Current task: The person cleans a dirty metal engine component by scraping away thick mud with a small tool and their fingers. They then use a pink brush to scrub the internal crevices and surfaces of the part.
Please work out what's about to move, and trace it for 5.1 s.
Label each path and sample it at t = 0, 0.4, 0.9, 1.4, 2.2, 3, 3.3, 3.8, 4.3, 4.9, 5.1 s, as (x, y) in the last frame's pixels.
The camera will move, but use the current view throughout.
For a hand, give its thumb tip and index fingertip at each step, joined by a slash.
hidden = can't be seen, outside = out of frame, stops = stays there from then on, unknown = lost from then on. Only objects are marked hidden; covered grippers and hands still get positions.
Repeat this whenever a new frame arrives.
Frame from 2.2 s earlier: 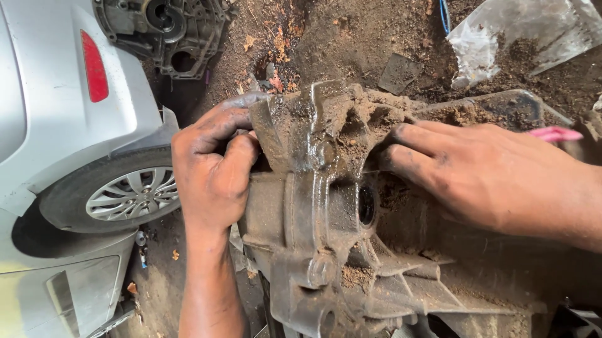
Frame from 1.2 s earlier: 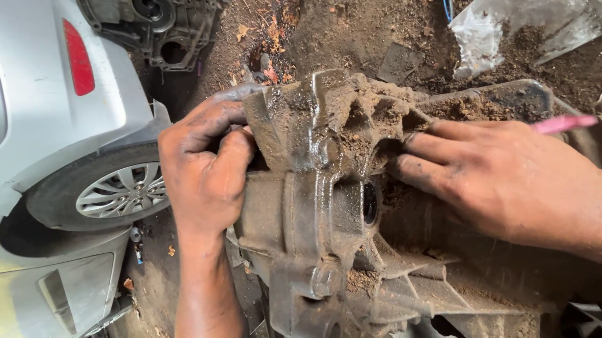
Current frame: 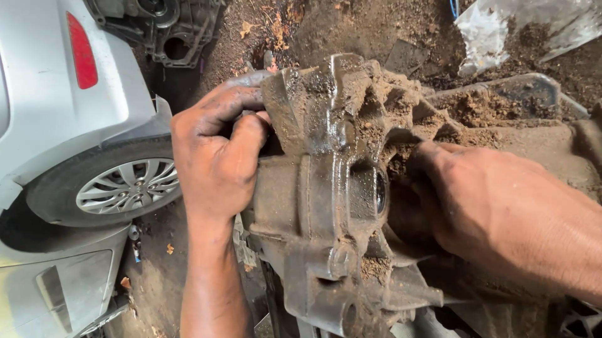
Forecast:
muddy metal gearbox housing: (395, 195) (400, 199) (404, 199) (405, 198) (416, 198) (428, 202) (425, 200) (426, 204) (419, 205) (418, 210) (417, 210)
pink-handled scraping knife: hidden hidden hidden hidden outside (598, 190) (594, 118) (454, 138) (426, 152) (403, 146) (419, 153)
left hand: (252, 114)/(271, 88) (252, 114)/(270, 89) (252, 116)/(271, 93) (254, 115)/(272, 94) (259, 115)/(268, 102) (255, 114)/(275, 88) (255, 114)/(276, 98) (256, 113)/(278, 90) (257, 114)/(281, 85) (255, 114)/(281, 96) (254, 113)/(280, 90)
right hand: (436, 207)/(440, 187) (453, 217)/(420, 155) (408, 241)/(417, 227) (411, 222)/(414, 234) (416, 229)/(413, 232) (455, 146)/(488, 160) (582, 49)/(510, 26) (499, 156)/(485, 124) (465, 186)/(471, 140) (474, 169)/(486, 179) (487, 175)/(512, 191)

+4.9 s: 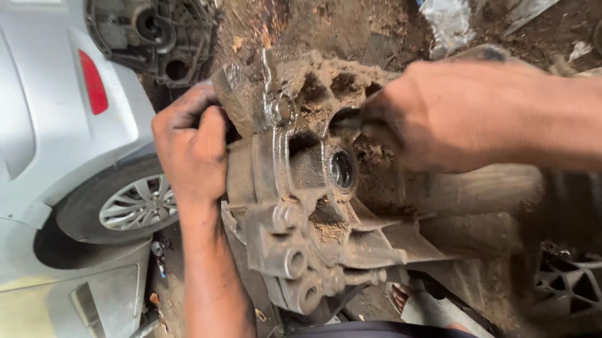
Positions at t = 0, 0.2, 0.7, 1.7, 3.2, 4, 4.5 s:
muddy metal gearbox housing: (374, 178) (374, 178) (378, 177) (371, 181) (372, 185) (360, 188) (359, 195)
pink-handled scraping knife: (353, 122) (362, 124) (359, 132) (352, 147) hidden hidden hidden
left hand: (213, 110)/(235, 93) (211, 109)/(232, 87) (216, 109)/(235, 87) (209, 114)/(229, 96) (211, 117)/(227, 103) (214, 116)/(231, 100) (214, 117)/(231, 91)
right hand: (417, 132)/(434, 140) (424, 134)/(452, 145) (366, 106)/(440, 121) (386, 135)/(443, 174) (405, 131)/(412, 135) (391, 157)/(373, 130) (371, 122)/(414, 163)

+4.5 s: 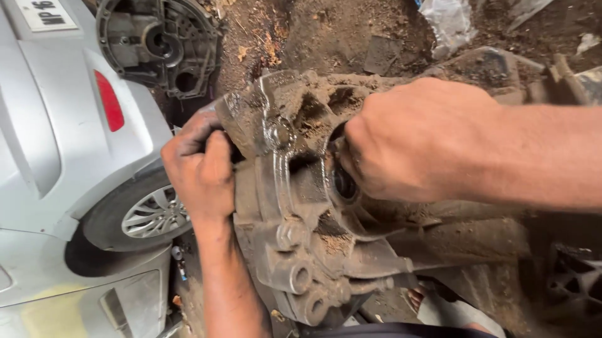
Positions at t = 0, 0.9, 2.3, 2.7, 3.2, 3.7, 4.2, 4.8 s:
muddy metal gearbox housing: (362, 202) (369, 204) (369, 197) (369, 198) (350, 194) (327, 205) (344, 196) (317, 194)
pink-handled scraping knife: hidden (473, 210) (474, 94) (495, 97) (518, 101) (475, 132) (351, 173) (465, 86)
left hand: (220, 134)/(235, 109) (215, 134)/(231, 109) (213, 136)/(228, 123) (216, 135)/(235, 109) (218, 134)/(236, 113) (217, 130)/(233, 114) (221, 131)/(239, 112) (220, 128)/(236, 105)
right hand: (370, 131)/(413, 169) (335, 149)/(367, 179) (370, 141)/(380, 121) (403, 152)/(401, 158) (404, 172)/(402, 148) (365, 188)/(370, 194) (401, 190)/(411, 205) (370, 197)/(369, 170)

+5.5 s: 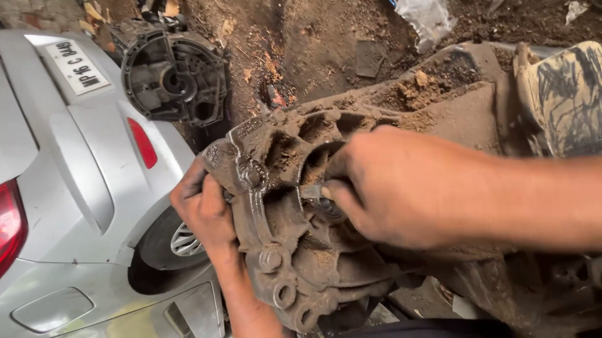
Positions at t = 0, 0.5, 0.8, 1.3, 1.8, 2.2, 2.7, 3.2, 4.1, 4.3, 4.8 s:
muddy metal gearbox housing: (334, 216) (323, 225) (322, 224) (328, 197) (335, 227) (351, 220) (339, 236) (335, 230) (323, 189) (332, 187) (345, 191)
pink-handled scraping knife: (314, 192) (459, 148) (460, 155) (462, 167) (372, 187) (312, 201) (370, 166) (442, 122) (443, 162) (436, 165) (449, 178)
right hand: (339, 196)/(371, 206) (352, 210)/(360, 200) (368, 225)/(378, 234) (352, 213)/(335, 191) (308, 205)/(328, 214) (326, 203)/(346, 193) (325, 214)/(333, 200) (353, 184)/(355, 171) (360, 233)/(358, 207) (345, 228)/(358, 212) (367, 247)/(378, 237)

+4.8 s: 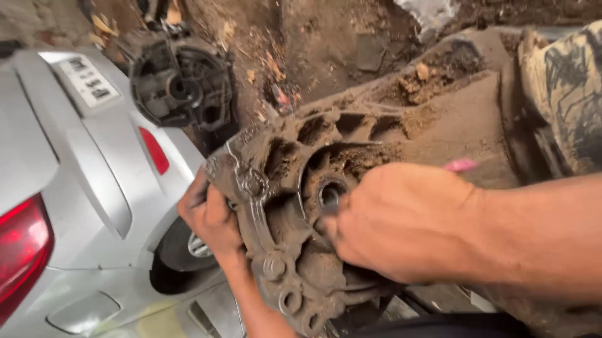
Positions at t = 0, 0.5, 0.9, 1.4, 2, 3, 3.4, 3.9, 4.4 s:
muddy metal gearbox housing: (350, 183) (355, 194) (362, 186) (359, 191) (342, 200) (341, 201) (365, 199) (365, 191) (362, 191)
pink-handled scraping knife: (457, 166) (468, 101) (486, 135) (509, 134) hidden hidden (542, 167) (542, 229) (536, 225)
left hand: (218, 165)/(226, 146) (219, 171)/(229, 148) (218, 169)/(228, 148) (215, 172)/(223, 147) (216, 176)/(222, 165) (221, 176)/(228, 162) stops
right hand: (373, 241)/(384, 230) (394, 200)/(427, 190) (395, 215)/(407, 202) (394, 218)/(423, 217) (433, 249)/(398, 230) (391, 257)/(336, 221) (430, 258)/(389, 232) (407, 272)/(357, 238) (335, 315)/(374, 335)

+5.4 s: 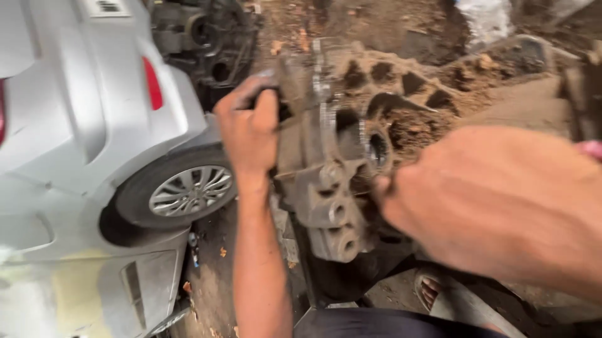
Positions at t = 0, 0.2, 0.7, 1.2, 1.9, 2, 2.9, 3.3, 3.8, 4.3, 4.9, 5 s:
muddy metal gearbox housing: (400, 150) (389, 144) (403, 154) (401, 155) (399, 159) (397, 155) (402, 153) (403, 156) (406, 157) (406, 154) (398, 159) (389, 164)
pink-handled scraping knife: (589, 149) (591, 133) (409, 195) (393, 200) hidden hidden hidden hidden (591, 164) (583, 160) (372, 131) (357, 129)
right hand: (411, 212)/(414, 183) (445, 200)/(398, 168) (468, 205)/(429, 174) (435, 206)/(426, 183) (458, 214)/(418, 189) (456, 221)/(435, 180) (481, 209)/(468, 181) (485, 205)/(454, 185) (446, 210)/(430, 183) (442, 219)/(473, 212) (441, 135)/(405, 107) (423, 139)/(383, 103)

